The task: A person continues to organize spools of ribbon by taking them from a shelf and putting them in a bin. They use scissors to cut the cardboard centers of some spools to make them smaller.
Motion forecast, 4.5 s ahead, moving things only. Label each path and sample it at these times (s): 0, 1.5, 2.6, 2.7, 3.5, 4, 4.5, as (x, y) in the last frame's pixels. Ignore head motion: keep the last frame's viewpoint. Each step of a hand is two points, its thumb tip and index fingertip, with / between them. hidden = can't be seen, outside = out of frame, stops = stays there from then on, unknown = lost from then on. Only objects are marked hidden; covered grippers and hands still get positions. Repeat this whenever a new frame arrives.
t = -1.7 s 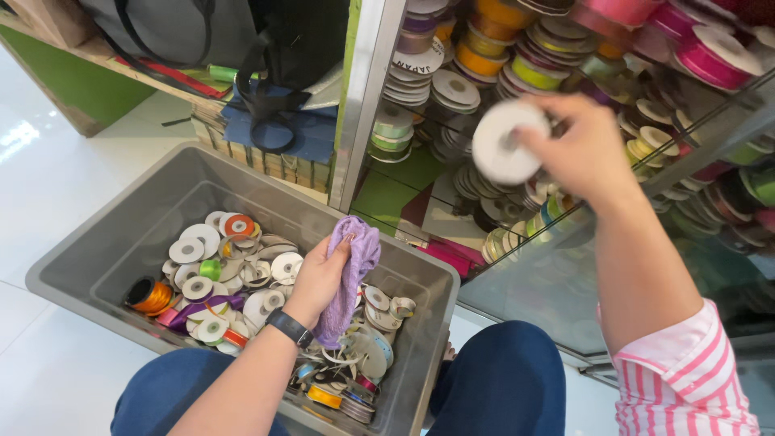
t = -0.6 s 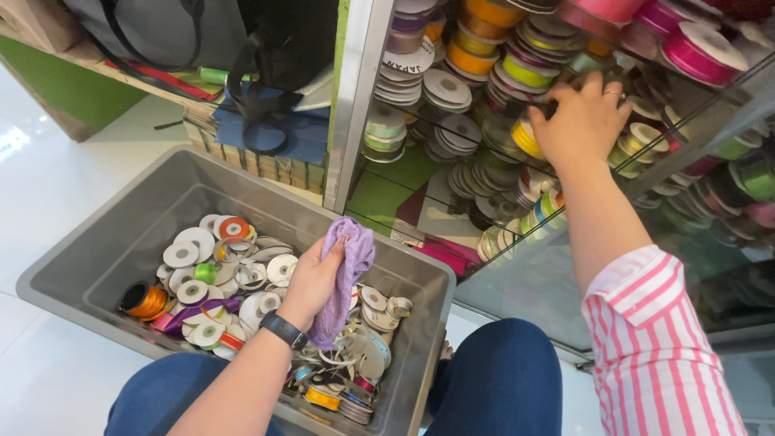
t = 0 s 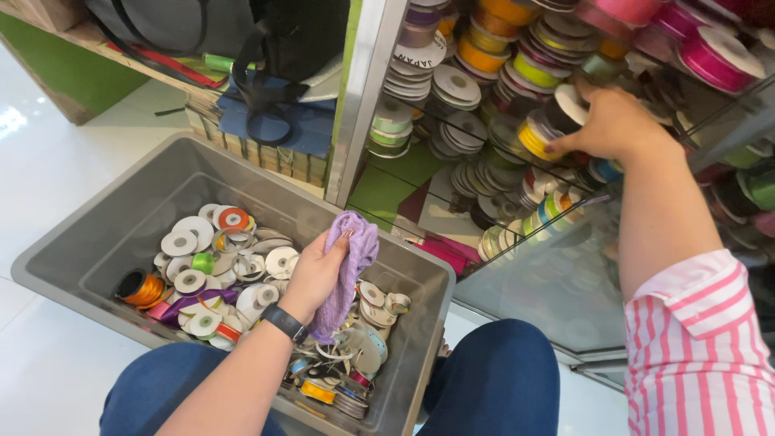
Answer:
black ribbon spool: (567, 109) (558, 101) (554, 100) (561, 101) (568, 108) (572, 110) (569, 116)
right hand: (547, 153)/(577, 78) (503, 77)/(516, 71) (528, 112)/(547, 61) (535, 113)/(558, 71) (551, 138)/(576, 80) (551, 144)/(590, 69) (557, 159)/(553, 88)

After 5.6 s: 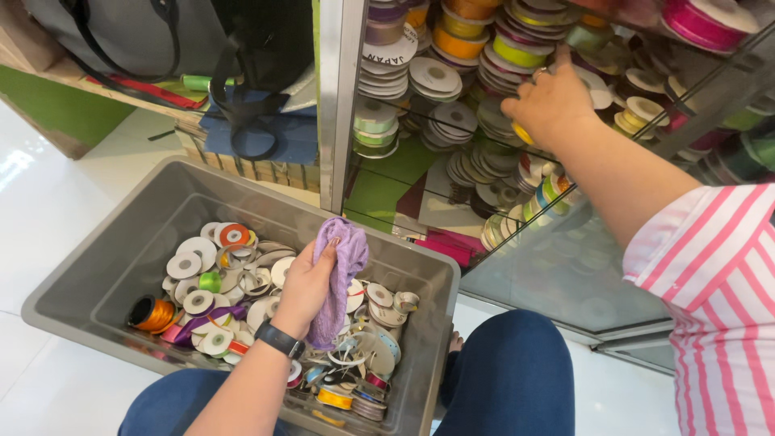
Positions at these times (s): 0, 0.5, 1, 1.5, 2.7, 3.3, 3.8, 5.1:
purple cloth: (338, 274) (334, 271) (313, 259) (269, 260) (360, 315) (351, 320) (354, 327) (352, 314)
blue polka-dot ribbon spool: (379, 350) (379, 350) (379, 350) (379, 350) (374, 238) (388, 252) (377, 251) (380, 243)
left hand: (330, 244)/(342, 246) (329, 238)/(338, 233) (293, 236)/(299, 220) (244, 233)/(232, 214) (376, 275)/(355, 243) (374, 281)/(355, 241) (382, 289)/(351, 242) (371, 275)/(348, 243)
right hand: (535, 120)/(512, 110) (428, 264)/(408, 202) (399, 320)/(380, 271) (388, 341)/(390, 318) (400, 267)/(413, 223) (401, 271)/(427, 252) (403, 270)/(408, 248) (405, 260)/(405, 238)

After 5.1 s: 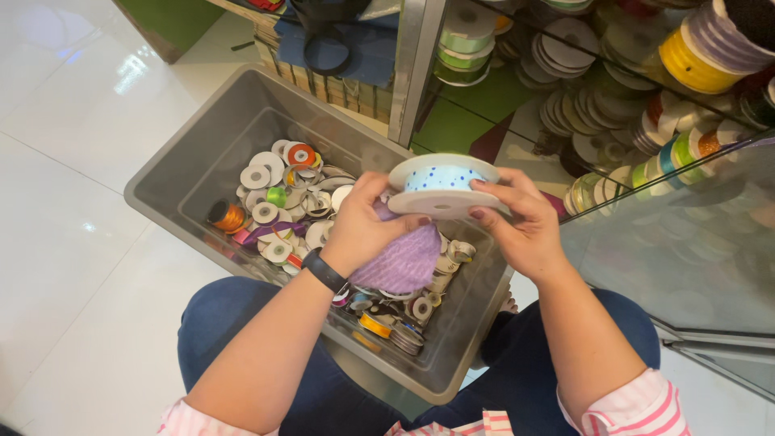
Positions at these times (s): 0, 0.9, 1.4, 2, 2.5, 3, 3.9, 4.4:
purple cloth: (401, 257) (407, 276) (431, 290) (424, 275) (423, 266) (410, 249) (415, 253) (418, 261)
blue polka-dot ribbon spool: (444, 187) (443, 211) (447, 198) (427, 179) (446, 161) (484, 148) (524, 100) (529, 101)
left hand: (428, 221)/(409, 181) (434, 235)/(419, 175) (457, 233)/(447, 201) (440, 209)/(418, 181) (440, 226)/(408, 176) (423, 205)/(396, 165) (424, 207)/(407, 180) (422, 211)/(415, 192)
right hand: (469, 211)/(474, 185) (459, 233)/(459, 216) (476, 206)/(480, 189) (445, 208)/(459, 175) (473, 184)/(475, 181) (508, 181)/(520, 176) (546, 100)/(561, 76) (550, 55)/(559, 36)

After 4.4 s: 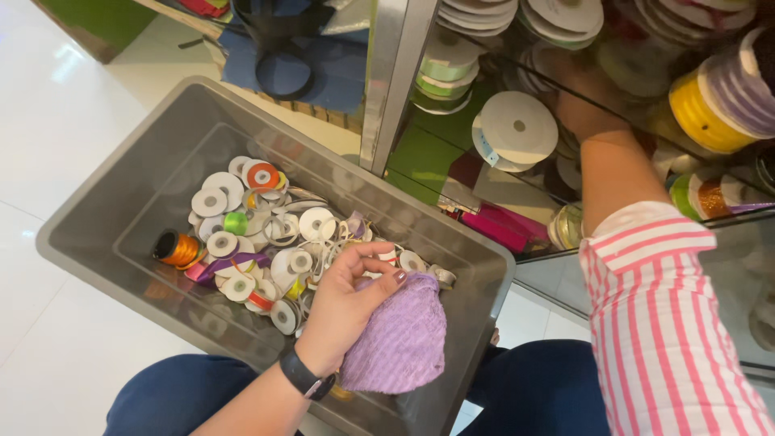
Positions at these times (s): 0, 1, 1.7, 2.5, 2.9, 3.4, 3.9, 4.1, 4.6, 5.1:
purple cloth: (397, 337) (392, 338) (392, 337) (347, 242) (410, 275) (327, 276) (328, 264) (327, 263) (322, 247) (407, 250)
blue polka-dot ribbon spool: (515, 131) (499, 151) (519, 110) hidden hidden hidden hidden hidden hidden (525, 91)
small stack of thin white spools: (547, 70) (512, 137) (531, 92) hidden hidden hidden hidden hidden hidden (544, 69)
left hand: (401, 276)/(393, 250) (402, 279)/(393, 250) (401, 279)/(396, 252) (317, 211)/(308, 194) (424, 305)/(395, 236) (327, 247)/(301, 216) (331, 258)/(308, 219) (325, 255)/(304, 219) (319, 236)/(297, 202) (391, 270)/(408, 245)
right hand: (539, 83)/(548, 62) (504, 175)/(485, 155) (514, 143)/(516, 117) (454, 190)/(457, 154) (427, 289)/(417, 271) (408, 296)/(401, 286) (421, 282)/(417, 283) (420, 283)/(422, 282) (432, 283)/(437, 283) (442, 278)/(449, 268)

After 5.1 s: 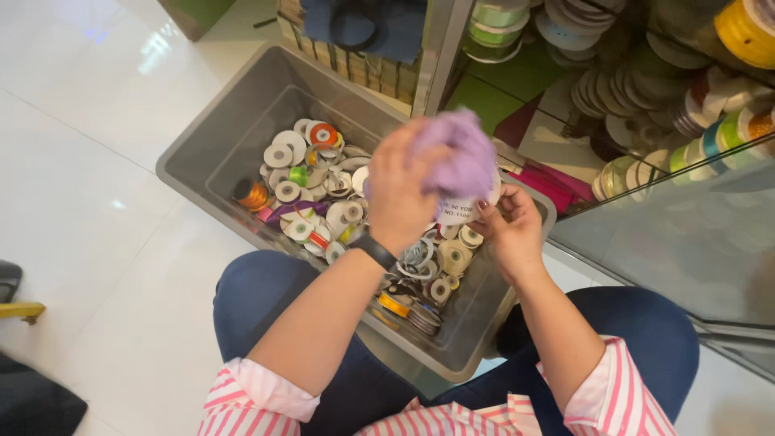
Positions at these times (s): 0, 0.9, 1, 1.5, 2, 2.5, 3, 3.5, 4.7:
purple cloth: (454, 157) (439, 178) (436, 178) (452, 194) (437, 164) (412, 156) (413, 231) (594, 120) (534, 134)
thin white spool of orange ribbon: (475, 190) (480, 182) (482, 180) (473, 206) (459, 184) (452, 184) (467, 190) (689, 3) hidden
white 'Japan Quality' spool: (465, 203) (486, 204) (489, 202) (488, 222) (468, 198) (471, 197) (501, 178) (566, 174) (665, 145)
left hand: (439, 177)/(456, 150) (447, 185)/(428, 155) (444, 180)/(427, 155) (471, 214)/(438, 164) (429, 185)/(418, 144) (411, 167)/(404, 135) (461, 206)/(445, 200) (702, 7)/(631, 45) (560, 101)/(539, 93)
right hand: (483, 198)/(491, 191) (520, 190)/(514, 161) (523, 188)/(504, 159) (524, 198)/(500, 166) (471, 197)/(497, 158) (472, 199)/(503, 165) (507, 182)/(537, 158) (577, 170)/(598, 170) (664, 166)/(706, 142)

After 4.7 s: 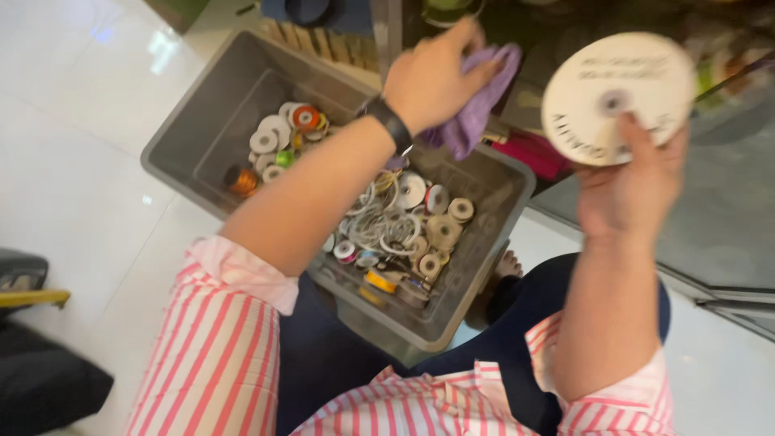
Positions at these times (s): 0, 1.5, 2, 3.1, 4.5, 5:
purple cloth: (475, 99) (418, 202) stops
white 'Japan Quality' spool: (618, 99) (615, 136) (604, 131) (436, 133) (521, 123) (493, 135)
black-handled scissors: hidden hidden hidden (354, 119) (401, 144) (422, 165)
left hand: (500, 61)/(482, 55) (394, 258)/(395, 259) (400, 258)/(396, 250) (406, 144)/(398, 125) (436, 185)/(415, 161) (442, 220)/(408, 199)
right hand: (615, 123)/(662, 93) (630, 122)/(596, 131) (641, 112)/(601, 118) (459, 153)/(483, 113) (508, 134)/(522, 111) (473, 141)/(503, 109)

